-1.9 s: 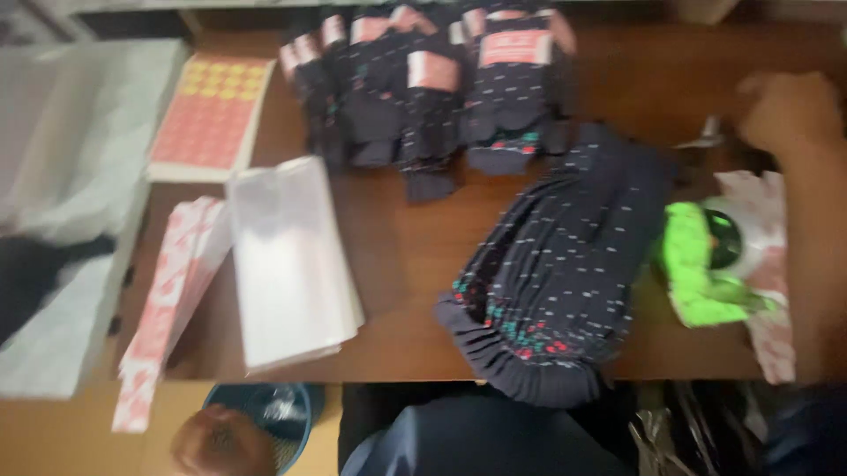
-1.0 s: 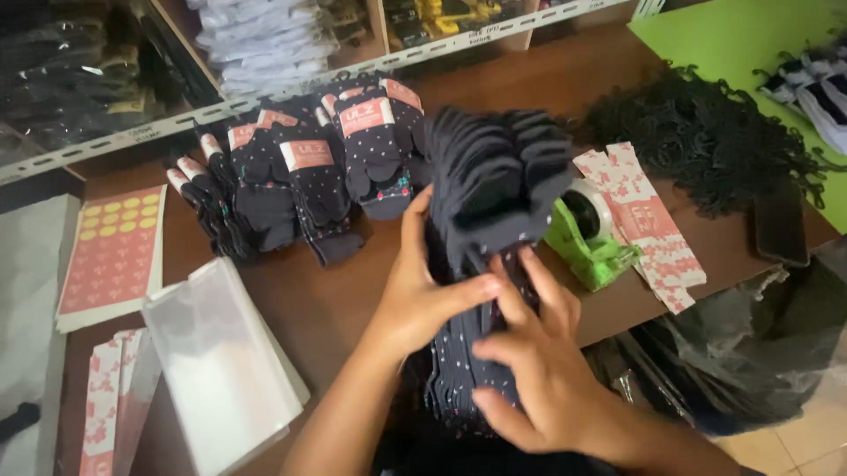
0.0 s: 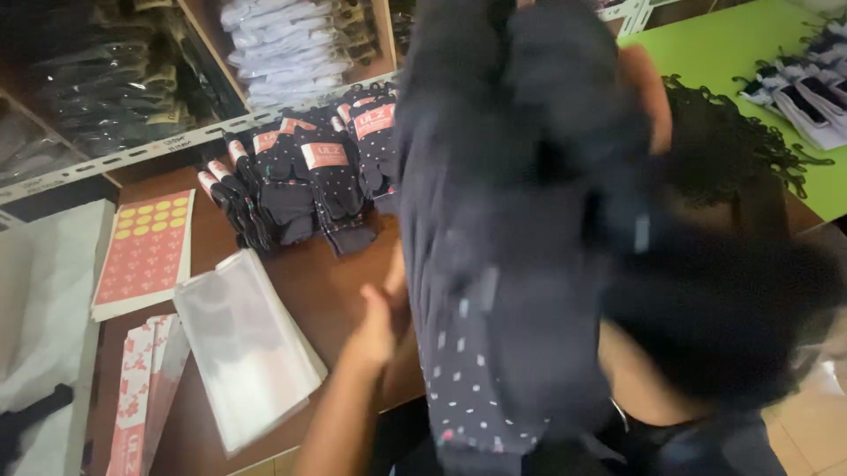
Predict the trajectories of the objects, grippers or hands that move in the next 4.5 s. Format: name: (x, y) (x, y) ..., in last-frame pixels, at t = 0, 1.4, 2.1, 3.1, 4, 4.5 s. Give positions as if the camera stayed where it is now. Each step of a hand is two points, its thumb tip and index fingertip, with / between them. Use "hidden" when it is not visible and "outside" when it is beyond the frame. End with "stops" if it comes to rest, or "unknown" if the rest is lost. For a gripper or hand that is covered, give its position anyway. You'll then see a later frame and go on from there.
stack of dark polka-dot socks: (529, 238) (460, 236) (524, 173) stops
pair of dark polka-dot socks: hidden hidden (460, 266) (482, 235) (477, 259) (474, 255)
left hand: (394, 371)/(422, 292) (437, 385)/(427, 336) (525, 355)/(525, 341) (460, 226)/(489, 222) (471, 261)/(470, 251) (469, 266)/(469, 256)
right hand: (513, 187)/(563, 123) (427, 369)/(417, 314) (466, 175)/(462, 167) (484, 145)/(494, 139) (687, 185)/(674, 180) (667, 188)/(666, 188)

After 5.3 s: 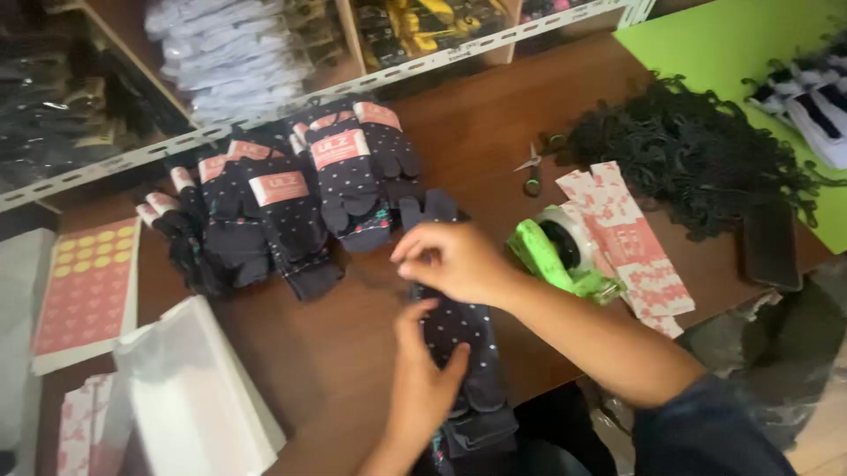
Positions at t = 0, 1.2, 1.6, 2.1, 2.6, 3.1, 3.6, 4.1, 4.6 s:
pair of dark polka-dot socks: (461, 324) (448, 298) (454, 312) (461, 336) (440, 286) (433, 280) stops
pink and white paper label band: hidden (619, 241) (462, 289) (458, 306) (488, 261) (451, 321) (457, 310) stops
small black plastic hook: (394, 280) (442, 249) (442, 249) (448, 254) hidden hidden hidden hidden hidden
left hand: (462, 348)/(431, 308) (491, 353)/(451, 285) (374, 363)/(318, 327) (432, 312)/(423, 305) (432, 336)/(436, 329) (433, 319)/(436, 316) (433, 316)/(443, 304) stops
right hand: (409, 267)/(403, 255) (651, 273)/(649, 264) (531, 285)/(515, 266) (477, 305)/(472, 278) (499, 291)/(480, 284) (463, 330)/(471, 315) (597, 276)/(599, 280) (571, 332)/(601, 347) (630, 304)/(622, 299)

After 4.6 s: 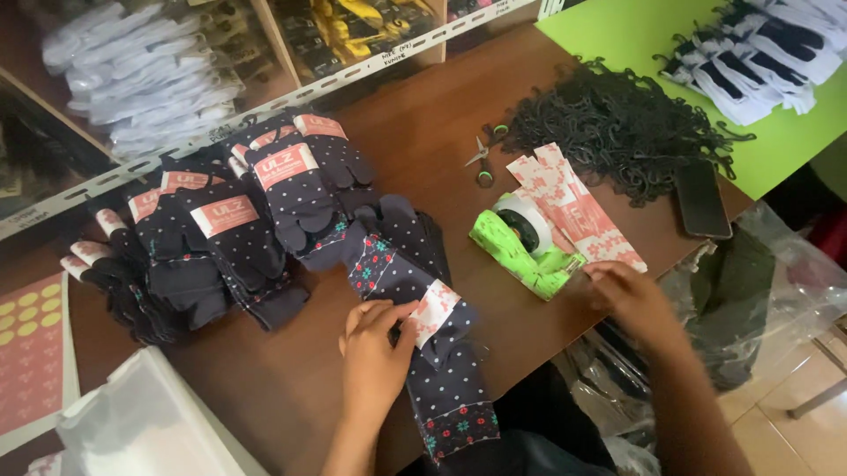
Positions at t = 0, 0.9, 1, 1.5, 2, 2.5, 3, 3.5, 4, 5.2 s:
pair of dark polka-dot socks: (405, 284) (406, 285) (401, 288) (409, 287) (409, 285) (290, 364) stops
pink and white paper label band: (433, 311) (433, 308) (432, 310) (437, 309) (436, 307) (261, 319) (279, 325) stops
small black plastic hook: hidden hidden hidden hidden hidden hidden hidden hidden (635, 166) (415, 283)
left hand: (411, 323)/(422, 306) (410, 324)/(420, 306) (410, 324)/(420, 307) (410, 324)/(419, 307) (415, 350)/(419, 290) (209, 333)/(164, 323) (417, 320)/(439, 320) (424, 338)/(424, 316) (427, 347)/(427, 336) (446, 365)/(413, 314)
right hand: (593, 275)/(585, 272) (582, 286)/(589, 291) (565, 300)/(572, 299) (432, 305)/(475, 272) (429, 233)/(432, 239) (398, 206)/(392, 195) (493, 438)/(471, 419) (587, 185)/(585, 186) (659, 160)/(649, 159) (586, 206)/(590, 200)

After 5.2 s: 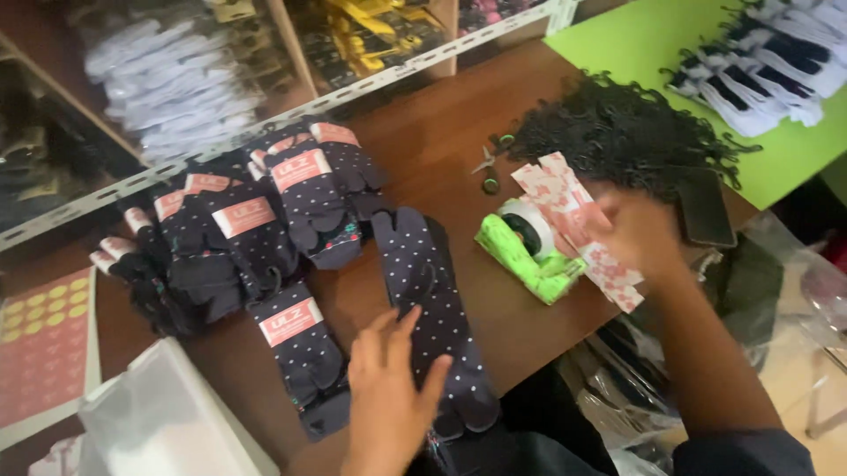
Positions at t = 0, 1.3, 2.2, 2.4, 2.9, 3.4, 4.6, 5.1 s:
pair of dark polka-dot socks: (437, 328) (427, 323) (445, 362) (445, 356) (421, 290) (408, 282) (407, 285) (350, 317)
pink and white paper label band: (582, 225) (587, 211) (440, 334) (444, 337) (473, 279) (436, 314) (434, 310) (346, 294)
small black plastic hook: (422, 280) (422, 280) (421, 282) (435, 299) (476, 350) (476, 353) (474, 350) hidden
left hand: (448, 360)/(417, 311) (357, 375)/(326, 352) (413, 332)/(391, 314) (414, 342)/(396, 340) (415, 352)/(427, 331) (420, 317)/(420, 308) (419, 315)/(423, 304) (309, 323)/(327, 291)
right hand: (587, 213)/(592, 208) (622, 221)/(606, 206) (457, 321)/(445, 297) (463, 324)/(470, 307) (481, 287)/(474, 252) (438, 329)/(440, 298) (469, 306)/(451, 307) (454, 267)/(453, 261)

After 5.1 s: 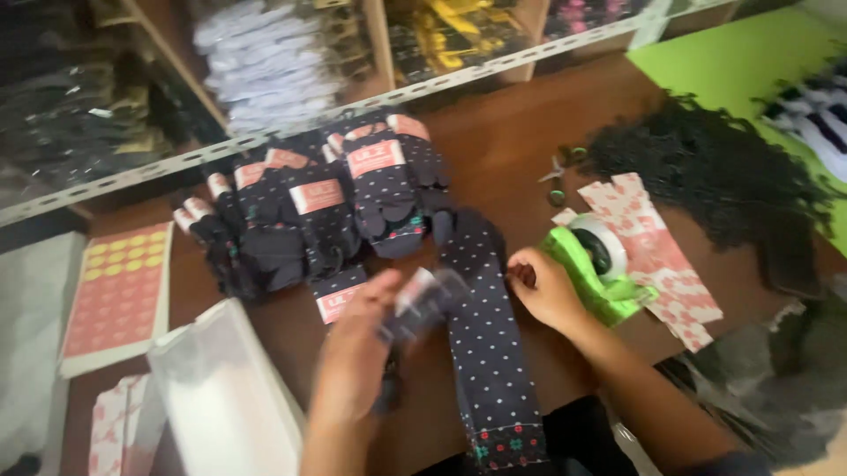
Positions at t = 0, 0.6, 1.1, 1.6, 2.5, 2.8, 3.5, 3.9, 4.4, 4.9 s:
pair of dark polka-dot socks: (417, 311) (356, 353) stops
pair of dark polka-dot socks: (487, 341) (487, 341) (473, 313) (477, 330) (475, 343) (480, 335) (476, 332) stops
pink and white paper label band: (416, 287) (352, 314) stops
left hand: (377, 310)/(394, 281) (349, 337)/(302, 302) (537, 411)/(510, 341) (467, 376)/(456, 348) (484, 361)/(480, 356) (486, 366)/(486, 356) (478, 346)/(481, 323) stops
right hand: (511, 276)/(511, 270) (507, 272)/(504, 268) (456, 212)/(459, 209) (457, 211)/(455, 202) (544, 443)/(549, 454) (537, 466)/(522, 443) (699, 231)/(691, 209) (710, 202)/(694, 185) (693, 194)/(682, 173) (721, 231)/(739, 238)

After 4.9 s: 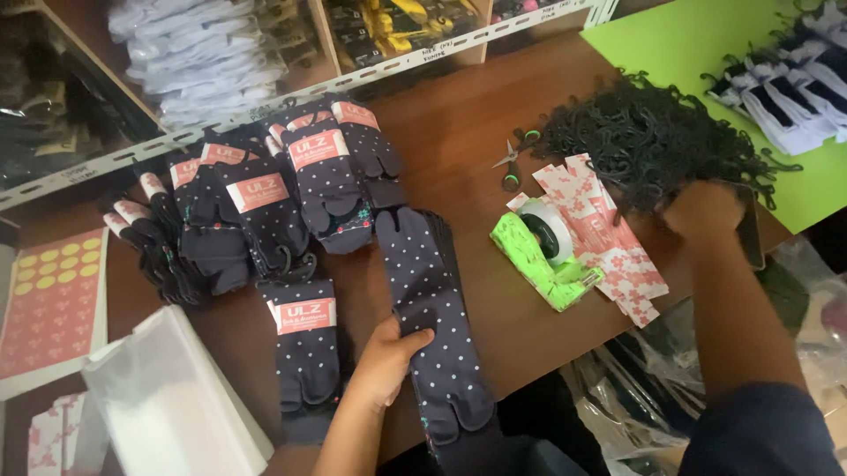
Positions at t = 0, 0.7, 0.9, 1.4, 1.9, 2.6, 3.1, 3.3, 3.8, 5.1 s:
pair of dark polka-dot socks: (431, 320) (431, 319) (432, 322) (439, 339) (431, 322) (437, 317) (437, 333) (443, 342) (449, 359) (420, 293)
pink and white paper label band: hidden hidden hidden hidden (606, 233) (594, 222) (438, 302) (434, 324) (441, 331) (446, 317)
small black plastic hook: hidden (674, 182) (612, 192) (354, 292) (425, 276) (425, 276) (425, 276) (425, 276) (431, 274) (492, 347)
left hand: (432, 333)/(438, 311) (433, 333)/(437, 310) (423, 337)/(423, 324) (441, 365)/(438, 326) (437, 376)/(428, 326) (453, 329)/(435, 281) (321, 382)/(274, 349) (406, 325)/(397, 297) (421, 331)/(400, 329) (428, 325)/(430, 305)
right hand: (673, 208)/(690, 214) (680, 160)/(697, 189) (647, 190)/(621, 177) (364, 302)/(360, 285) (480, 241)/(460, 235) (609, 281)/(610, 269) (511, 290)/(503, 275) (471, 309)/(448, 286) (466, 327)/(472, 309) (469, 330)/(467, 285)

